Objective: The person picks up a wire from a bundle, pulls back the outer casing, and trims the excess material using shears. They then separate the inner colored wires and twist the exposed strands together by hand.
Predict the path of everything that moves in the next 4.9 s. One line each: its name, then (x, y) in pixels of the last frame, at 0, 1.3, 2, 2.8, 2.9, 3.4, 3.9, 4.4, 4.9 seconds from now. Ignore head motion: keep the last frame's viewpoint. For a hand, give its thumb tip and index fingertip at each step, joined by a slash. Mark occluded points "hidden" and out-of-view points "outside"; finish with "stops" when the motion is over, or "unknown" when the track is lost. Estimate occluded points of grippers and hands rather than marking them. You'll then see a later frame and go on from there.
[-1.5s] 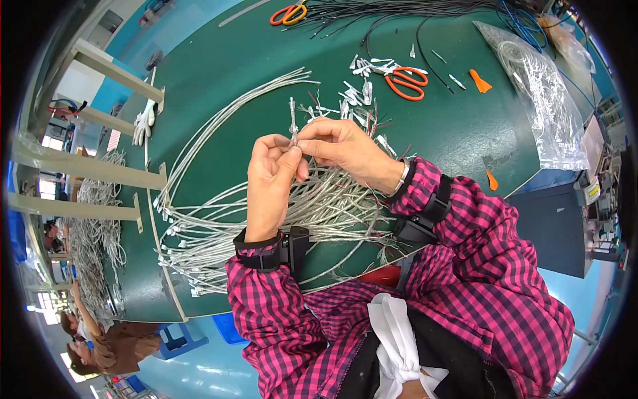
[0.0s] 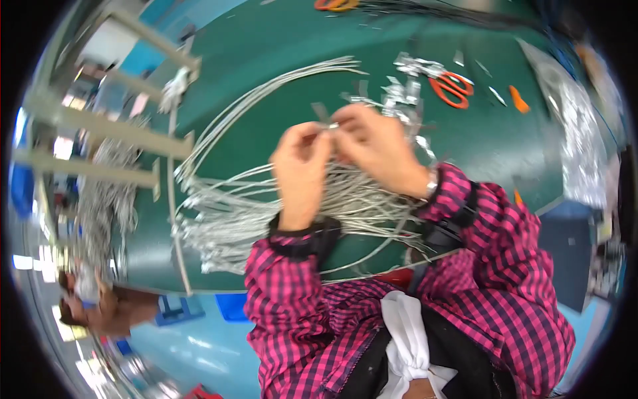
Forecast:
silver braided cable with stripped end: (327, 127) (352, 119) (354, 121) (358, 121) (356, 121) (353, 125) (357, 126) (332, 143) (339, 131)
left hand: (328, 134)/(325, 129) (346, 134)/(343, 133) (347, 138)/(344, 133) (352, 140)/(350, 133) (353, 139)/(352, 132) (349, 136)/(347, 133) (356, 141)/(353, 136) (326, 139)/(327, 131) (341, 143)/(339, 138)
right hand: (341, 133)/(340, 123) (363, 117)/(360, 120) (362, 118)/(360, 120) (362, 114)/(360, 121) (361, 115)/(358, 123) (360, 120)/(356, 125) (360, 120)/(355, 127) (350, 121)/(344, 129) (349, 124)/(345, 126)

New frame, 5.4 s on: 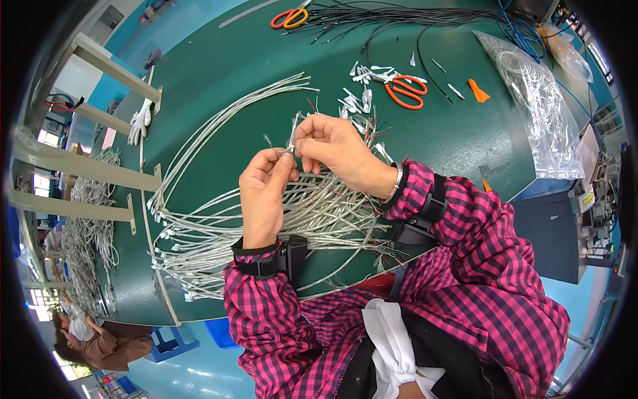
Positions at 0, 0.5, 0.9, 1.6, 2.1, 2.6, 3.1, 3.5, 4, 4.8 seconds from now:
silver braided cable with stripped end: (291, 148) (291, 147) (283, 148) (280, 156) (274, 155) (275, 164) (277, 159) (282, 155) (274, 149) (270, 151)
left hand: (288, 156)/(291, 154) (288, 157)/(289, 153) (284, 155)/(277, 143) (270, 154)/(274, 153) (266, 153)/(274, 151) (260, 156)/(272, 148) (261, 160)/(270, 149) (258, 154)/(262, 141) (276, 160)/(271, 142) (272, 162)/(268, 145)
right hand: (296, 145)/(293, 143) (297, 145)/(295, 143) (293, 151)/(292, 152) (292, 157)/(291, 154) (302, 129)/(293, 130) (286, 167)/(280, 170) (286, 168)/(280, 171) (289, 155)/(285, 152) (387, 88)/(390, 79) (402, 92)/(403, 79)

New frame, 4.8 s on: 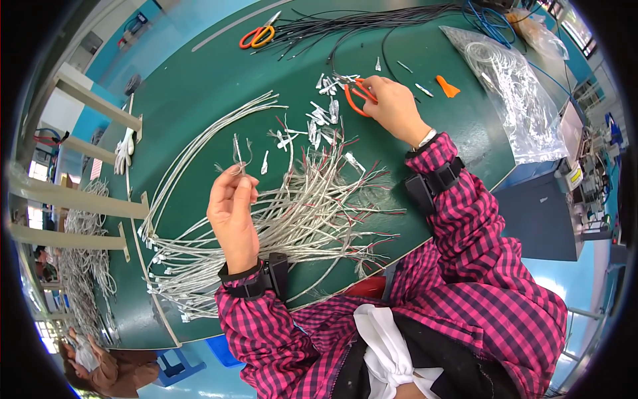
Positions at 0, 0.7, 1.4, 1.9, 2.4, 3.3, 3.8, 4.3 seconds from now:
silver braided cable with stripped end: (242, 172) (241, 169) (243, 170) (244, 171) (245, 171) (259, 171) (247, 170) (253, 171)
orange-handled shears: (359, 94) (291, 186) (278, 197) (281, 195) (280, 197) (283, 185) (288, 196) (288, 194)
right hand: (369, 98)/(369, 85) (293, 169)/(289, 199) (275, 176)/(273, 212) (276, 170)/(272, 210) (275, 179)/(277, 210) (278, 174)/(281, 197) (278, 183)/(283, 205) (280, 181)/(282, 209)

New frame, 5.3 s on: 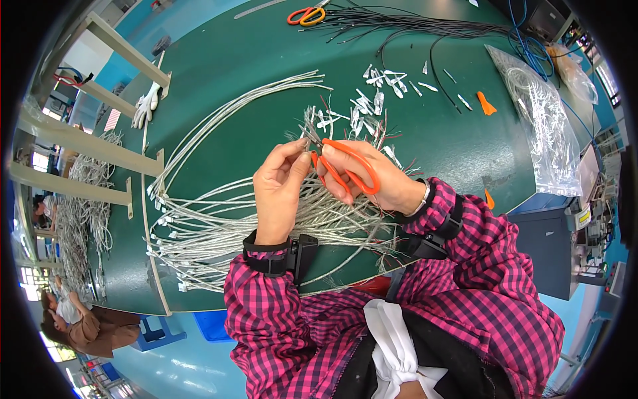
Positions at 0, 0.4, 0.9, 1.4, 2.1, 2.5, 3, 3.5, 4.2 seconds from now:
orange-handled shears: (339, 164) (338, 165) (337, 172) (335, 172) (339, 164) (339, 168) (336, 174) stops
left hand: (304, 154)/(304, 139) (297, 153)/(299, 139) (292, 153)/(293, 136) (296, 153)/(297, 138) (305, 156)/(296, 131) (308, 159)/(295, 139) (308, 160)/(299, 148) (307, 158)/(301, 151) (296, 160)/(293, 152)
right hand: (328, 147)/(326, 175) (327, 151)/(321, 176) (323, 159)/(319, 184) (321, 161)/(322, 181) (327, 149)/(323, 174) (325, 158)/(324, 178) (319, 170)/(322, 176) (319, 179)/(327, 173) (322, 168)/(319, 179)

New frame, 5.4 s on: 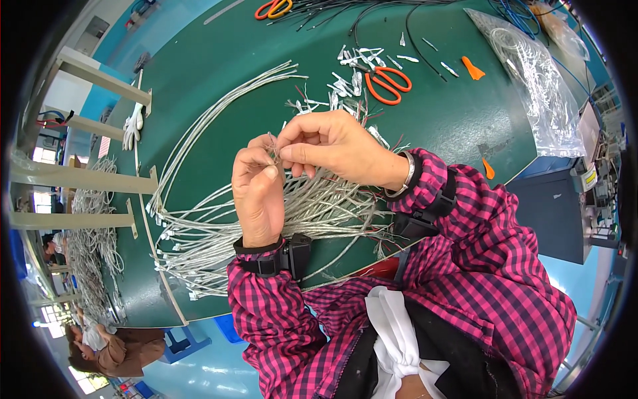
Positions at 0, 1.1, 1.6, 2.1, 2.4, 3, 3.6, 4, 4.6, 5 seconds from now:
silver braided cable with stripped end: (276, 160) (293, 152) (291, 149) (290, 144) (287, 144) (286, 148) (282, 147) (280, 147) (273, 146) (264, 146)
orange-handled shears: (384, 81) (384, 81) (384, 81) (384, 81) (384, 81) (384, 81) (384, 81) (377, 82) (363, 79) (374, 83)
left hand: (273, 172)/(265, 163) (296, 165)/(285, 156) (283, 159)/(272, 145) (289, 155)/(288, 145) (288, 153)/(285, 144) (285, 155)/(279, 142) unknown
right hand: (286, 154)/(283, 154) (296, 142)/(294, 144) (305, 126)/(300, 133) (302, 132)/(300, 135) (302, 135)/(299, 138) (299, 153)/(293, 149) (311, 121)/(308, 114) (387, 83)/(395, 76) (360, 87)/(364, 81) (385, 84)/(391, 78)

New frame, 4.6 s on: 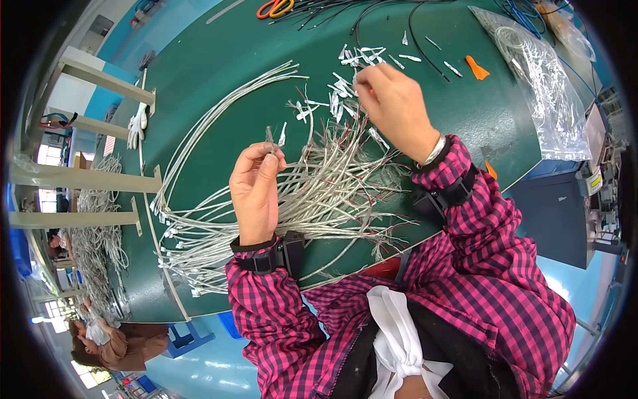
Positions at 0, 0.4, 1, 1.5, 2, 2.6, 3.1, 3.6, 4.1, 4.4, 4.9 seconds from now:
silver braided cable with stripped end: (271, 149) (263, 148) (263, 150) (261, 152) (265, 151) (272, 152) (275, 152) (275, 153) (277, 153) (280, 157) (276, 163)
orange-handled shears: (363, 80) (376, 83) (358, 94) (327, 166) (325, 148) (323, 147) (323, 145) (324, 145) (324, 146) (324, 147) (328, 165)
left hand: (273, 160)/(273, 147) (263, 159)/(267, 146) (263, 160)/(265, 148) (258, 160)/(259, 150) (264, 160)/(265, 153) (270, 162)/(270, 154) (270, 160)/(271, 153) (271, 161)/(271, 154) (274, 161)/(274, 154) (275, 162)/(276, 157) (271, 167)/(270, 164)
right hand: (360, 88)/(364, 82) (388, 84)/(394, 78) (368, 94)/(366, 72) (342, 179)/(318, 147) (339, 149)/(327, 136) (337, 154)/(328, 143) (340, 155)/(330, 143) (340, 157)/(330, 144) (342, 158)/(332, 145) (342, 159)/(331, 146) (332, 175)/(325, 151)

